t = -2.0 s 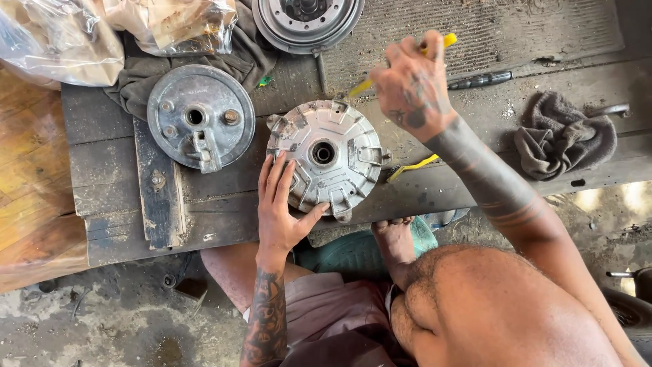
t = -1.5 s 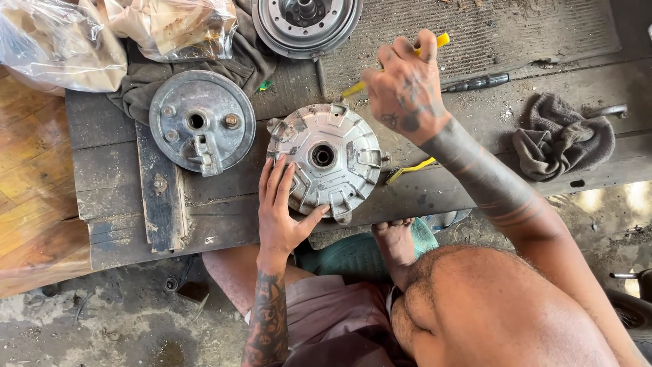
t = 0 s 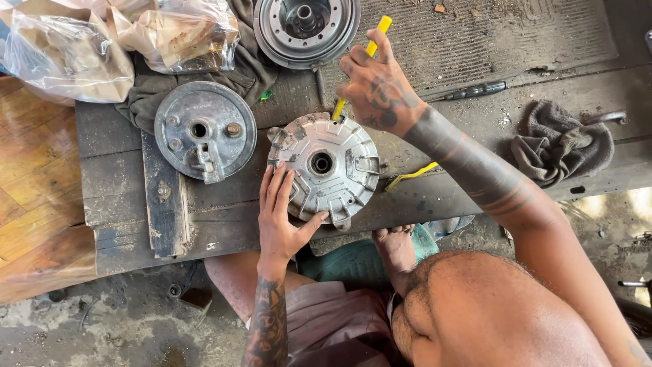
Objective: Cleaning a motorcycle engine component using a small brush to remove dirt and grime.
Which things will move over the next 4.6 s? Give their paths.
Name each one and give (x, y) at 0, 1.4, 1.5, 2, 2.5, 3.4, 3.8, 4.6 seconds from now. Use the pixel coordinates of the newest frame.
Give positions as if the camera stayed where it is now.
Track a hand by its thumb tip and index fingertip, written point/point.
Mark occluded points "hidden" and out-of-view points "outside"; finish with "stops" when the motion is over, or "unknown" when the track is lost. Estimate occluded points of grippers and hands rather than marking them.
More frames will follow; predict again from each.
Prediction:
small yellow wire brush: (361, 69) (373, 122) (376, 115) (381, 126) (396, 133) (411, 138) (404, 140) (396, 118)
right hand: (354, 92)/(349, 99) (357, 117)/(349, 117) (364, 114)/(354, 112) (366, 124)/(359, 117) (378, 128)/(372, 122) (393, 134)/(387, 124) (390, 137)/(380, 126) (382, 118)/(376, 111)

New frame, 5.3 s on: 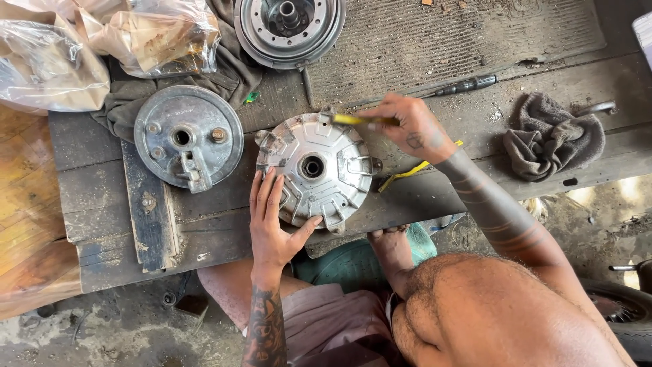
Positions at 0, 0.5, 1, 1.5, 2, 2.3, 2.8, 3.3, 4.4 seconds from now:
silver ribbed round hub housing: (314, 170) (314, 170) (313, 170) (314, 170) (315, 169) (316, 169) (317, 170) (323, 173) (312, 208)
small yellow wire brush: (385, 121) (381, 127) (379, 131) (390, 119) (441, 104) (447, 110) (449, 107) (413, 125) (337, 85)
left hand: (322, 216)/(282, 177) (322, 216)/(283, 177) (322, 216)/(282, 177) (323, 216)/(283, 176) (325, 218)/(283, 175) (323, 217)/(282, 172) (342, 147)/(304, 111) (321, 173)/(294, 126) (289, 227)/(253, 204)
right hand: (369, 125)/(361, 118) (366, 123)/(360, 117) (360, 129)/(355, 122) (373, 117)/(364, 112) (428, 109)/(422, 99) (445, 117)/(436, 96) (443, 111)/(436, 100) (411, 130)/(402, 125) (337, 89)/(327, 92)

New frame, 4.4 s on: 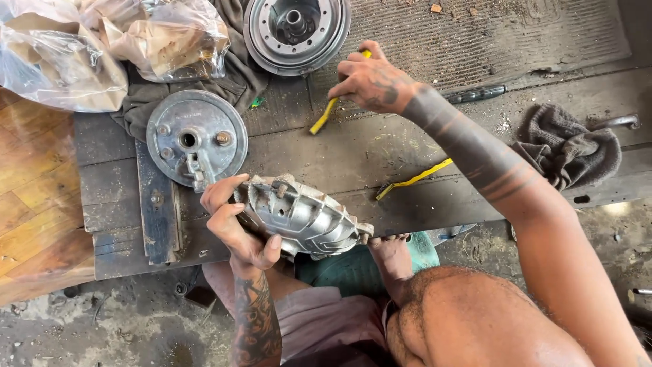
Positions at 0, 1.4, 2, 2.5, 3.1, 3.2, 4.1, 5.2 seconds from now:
silver ribbed round hub housing: (298, 216) (295, 216) (295, 219) (293, 221) (294, 222) (294, 221) (291, 229) (292, 227)
small yellow wire brush: (339, 92) (336, 97) (355, 96) (418, 83) (348, 98) (357, 96) (359, 129) (388, 90)
left hand: (274, 233)/(241, 209) (271, 237)/(241, 214) (271, 238)/(238, 216) (270, 241)/(237, 222) (269, 243)/(236, 225) (268, 241)/(237, 224) (268, 252)/(234, 233) (272, 253)/(235, 232)
right hand: (339, 96)/(330, 99) (338, 101)/(331, 102) (354, 98)/(349, 100) (418, 88)/(409, 85) (350, 98)/(340, 101) (358, 99)/(348, 100) (360, 131)/(350, 130) (389, 96)/(381, 89)

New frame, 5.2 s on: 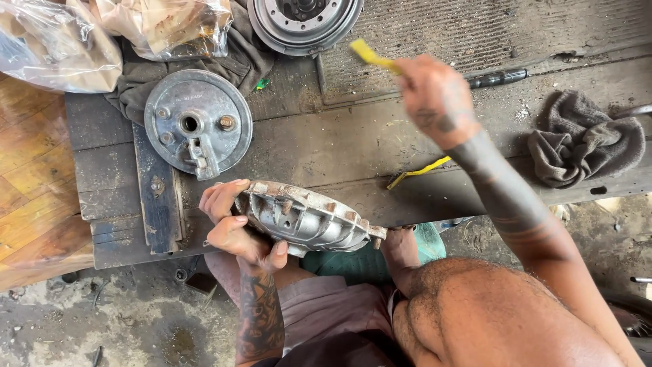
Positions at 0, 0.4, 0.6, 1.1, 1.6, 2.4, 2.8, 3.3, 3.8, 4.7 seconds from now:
small yellow wire brush: (402, 71) (391, 106) (346, 118) (351, 114) (358, 100) (367, 110) (351, 124) (356, 124) (344, 142) (338, 125)
right hand: (404, 79)/(395, 70) (390, 119)/(390, 88) (348, 129)/(342, 100) (354, 123)/(347, 98) (361, 114)/(350, 83) (366, 130)/(364, 96) (351, 137)/(344, 106) (357, 128)/(334, 117) (348, 146)/(322, 134) (338, 129)/(319, 126)

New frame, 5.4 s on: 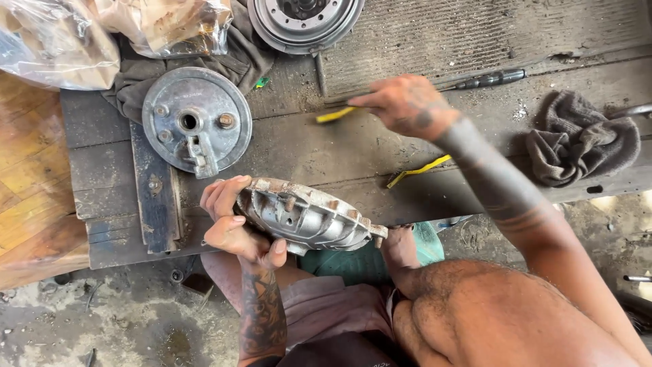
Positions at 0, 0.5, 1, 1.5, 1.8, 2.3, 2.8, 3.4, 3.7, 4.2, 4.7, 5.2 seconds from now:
silver ribbed round hub housing: (304, 214) (310, 206) (332, 170) (330, 168) (326, 169) (322, 167) (318, 167) (319, 166) (317, 169) (315, 175) (315, 185) (315, 181)
small yellow wire brush: (367, 104) (376, 84) (431, 79) (431, 85) (431, 85) (381, 79) (389, 96) (403, 134) (374, 177) (398, 134) (306, 156) (281, 121)
left hand: (294, 248)/(240, 223) (286, 228)/(245, 210) (324, 141)/(305, 120) (329, 127)/(309, 114) (313, 122)/(306, 105) (292, 164)/(263, 133) (295, 171)/(263, 141) (312, 199)/(280, 169) (310, 203)/(280, 171) (291, 205)/(270, 171) (260, 205)/(241, 168) (259, 203)/(226, 173)
right hand: (364, 109)/(353, 107) (380, 89)/(362, 73) (433, 86)/(420, 65) (430, 89)/(421, 77) (430, 89)/(418, 76) (393, 84)/(371, 72) (397, 105)/(377, 88) (407, 145)/(397, 143) (376, 182)/(363, 180) (404, 139)/(389, 132) (306, 162)/(299, 167) (276, 128)/(279, 130)

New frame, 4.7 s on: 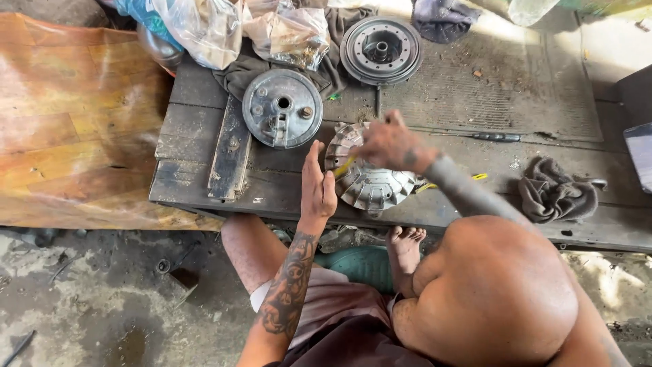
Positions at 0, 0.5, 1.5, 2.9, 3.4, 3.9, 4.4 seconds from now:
small yellow wire brush: (362, 151) (353, 119) (426, 127) (400, 118) (404, 120) (428, 134) (431, 135)
left hand: (325, 172)/(317, 142) (326, 169)/(307, 142) (334, 169)/(331, 151) (369, 193)/(351, 155) stops
right hand: (361, 155)/(353, 159) (350, 122)/(347, 127) (427, 132)/(418, 125) (400, 119)/(387, 118) (405, 124)/(392, 119) (434, 140)/(419, 133) (435, 139)/(423, 134)

